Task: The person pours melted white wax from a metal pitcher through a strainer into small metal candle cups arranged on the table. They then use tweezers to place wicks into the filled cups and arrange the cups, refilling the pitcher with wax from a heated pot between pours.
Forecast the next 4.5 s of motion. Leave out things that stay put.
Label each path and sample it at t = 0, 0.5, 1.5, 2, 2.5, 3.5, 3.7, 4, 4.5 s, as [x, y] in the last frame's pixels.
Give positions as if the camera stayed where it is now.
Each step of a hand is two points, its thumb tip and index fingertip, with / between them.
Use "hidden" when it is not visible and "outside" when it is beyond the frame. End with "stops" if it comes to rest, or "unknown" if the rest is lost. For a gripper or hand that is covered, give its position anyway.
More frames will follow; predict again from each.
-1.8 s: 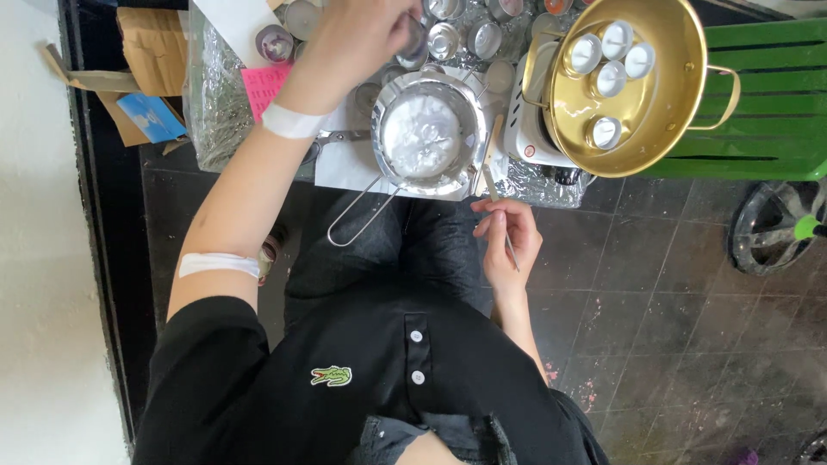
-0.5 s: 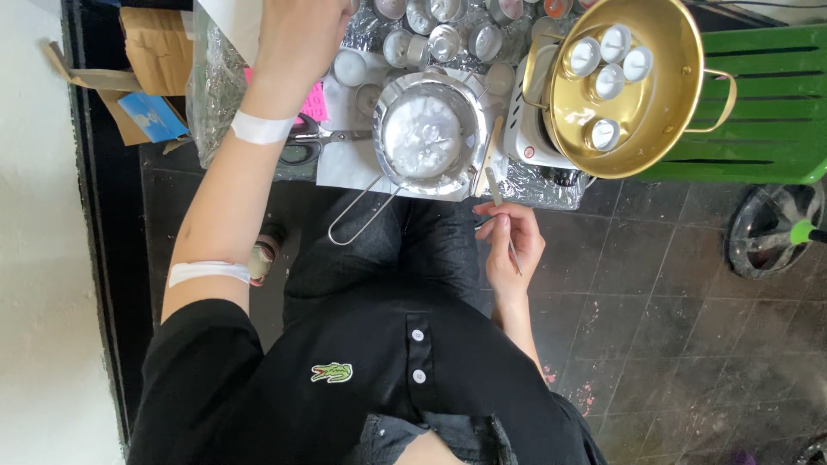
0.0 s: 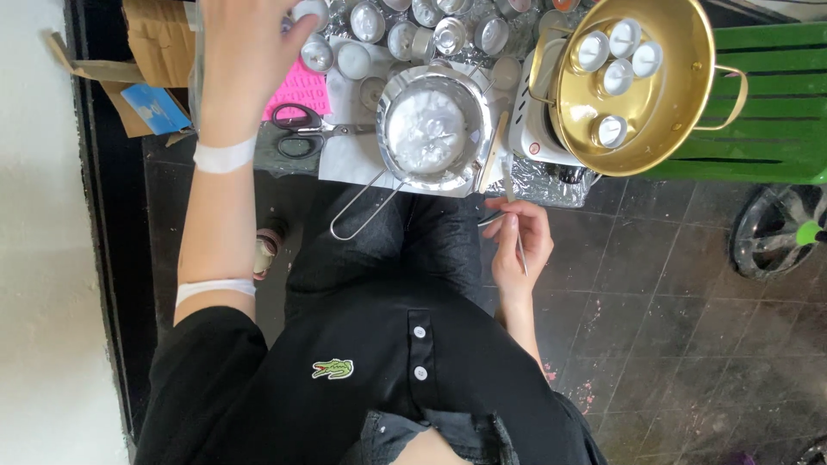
metal tweezers: [513, 216] [509, 217] [500, 212] [498, 213] [509, 208] [509, 163] [496, 157] [488, 162] [483, 148]
steel melting pot with wire handle: [433, 127] [433, 127] [433, 127] [433, 127] [433, 127] [429, 123] [430, 128] [417, 120] [410, 109]
white wax tealight: [353, 59] [350, 64] [275, 55] hidden hidden hidden outside stops
left hand: [306, 30]/[302, 8] [340, 87]/[335, 55] [283, 75]/[246, 52] unknown
right hand: [509, 213]/[506, 207] [521, 218]/[502, 208] [513, 214]/[495, 208] [503, 210]/[488, 206] [502, 205]/[497, 199] [504, 142]/[503, 158] [496, 161]/[501, 175] [499, 194]/[489, 190] [471, 174]/[469, 167]

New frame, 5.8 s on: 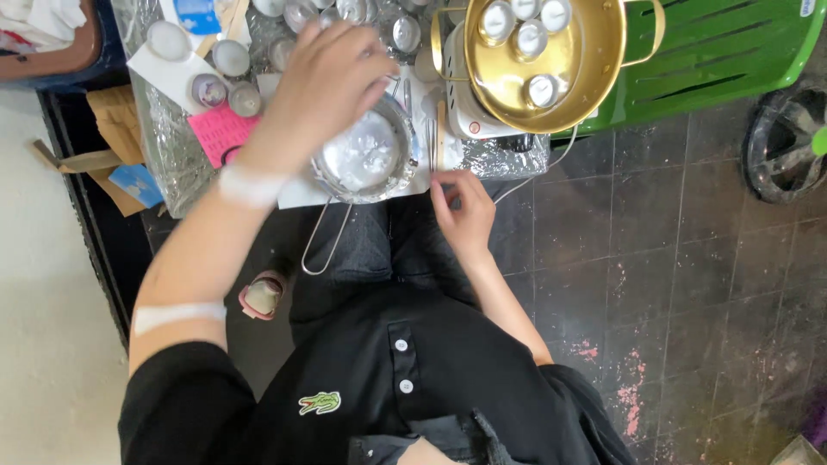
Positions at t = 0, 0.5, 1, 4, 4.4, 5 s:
metal candle cup with wax residue: hidden hidden [498, 15] [497, 90] stops
small metal candle cup: hidden hidden hidden hidden outside [585, 54]
left hand: [372, 90]/[381, 73] [404, 60]/[402, 56] [466, 34]/[467, 24] unknown
right hand: [435, 181]/[438, 179] [446, 193]/[453, 197] [437, 190]/[432, 180] [541, 76]/[548, 61] [517, 54]/[532, 5] [583, 64]/[597, 61]

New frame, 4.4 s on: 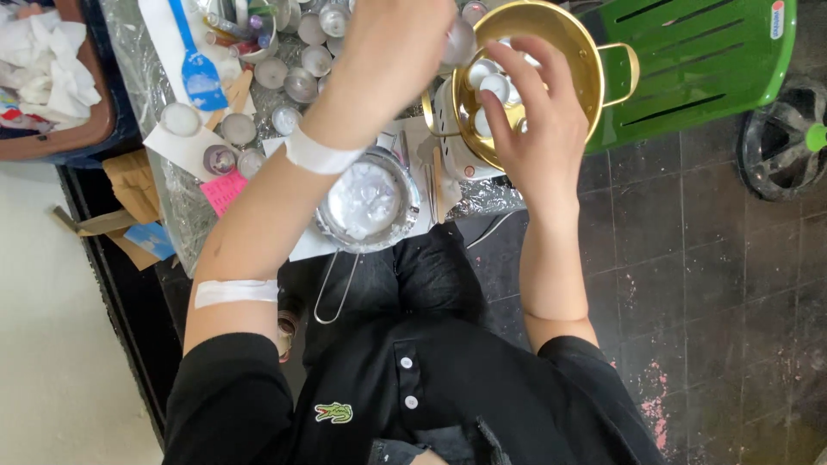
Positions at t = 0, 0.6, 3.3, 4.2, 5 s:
small metal candle cup: [456, 41] [557, 72] [504, 72] stops
metal candle cup with wax residue: hidden hidden hidden [468, 68] [443, 66]
left hand: [428, 30]/[430, 24] [390, 171]/[393, 154] [258, 144]/[249, 125] [273, 163]/[266, 140] [275, 168]/[267, 145]
right hand: [489, 94]/[497, 53] [557, 84]/[570, 82] outside [469, 77]/[470, 60] [434, 79]/[432, 72]

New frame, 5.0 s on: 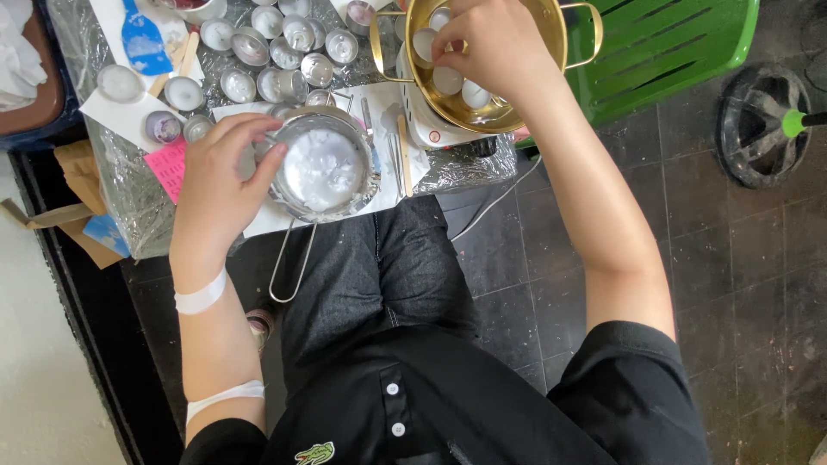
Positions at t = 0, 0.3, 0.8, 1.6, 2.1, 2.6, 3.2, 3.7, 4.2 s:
metal candle cup with wax residue: [455, 46] [469, 49] [494, 52] stops
left hand: [285, 150]/[276, 126] [285, 151]/[277, 130] [277, 141]/[272, 117] [259, 112]/[248, 81] [255, 113]/[243, 82] [251, 143]/[238, 111] [262, 157]/[250, 126] [297, 138]/[287, 109] [329, 132]/[322, 105]
right hand: [444, 61]/[443, 53] [455, 67]/[454, 59] [526, 10]/[542, 1] outside outside unknown

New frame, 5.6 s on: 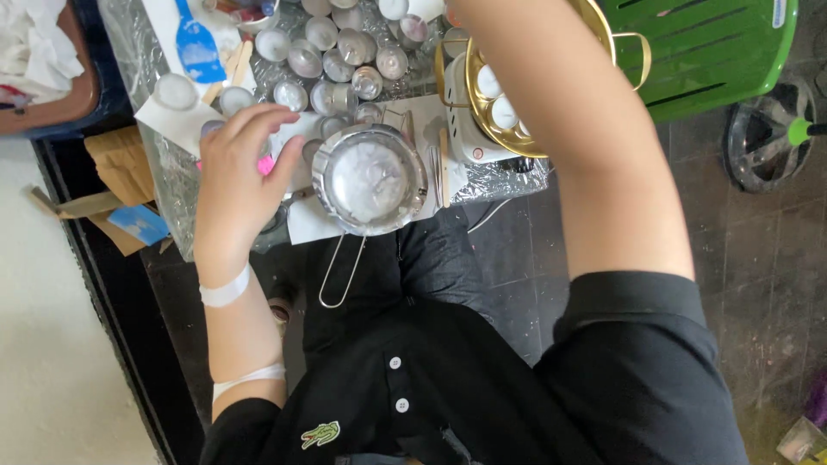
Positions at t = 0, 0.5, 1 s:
left hand: [300, 140]/[290, 117] [325, 130]/[314, 102] [338, 227]/[315, 221]

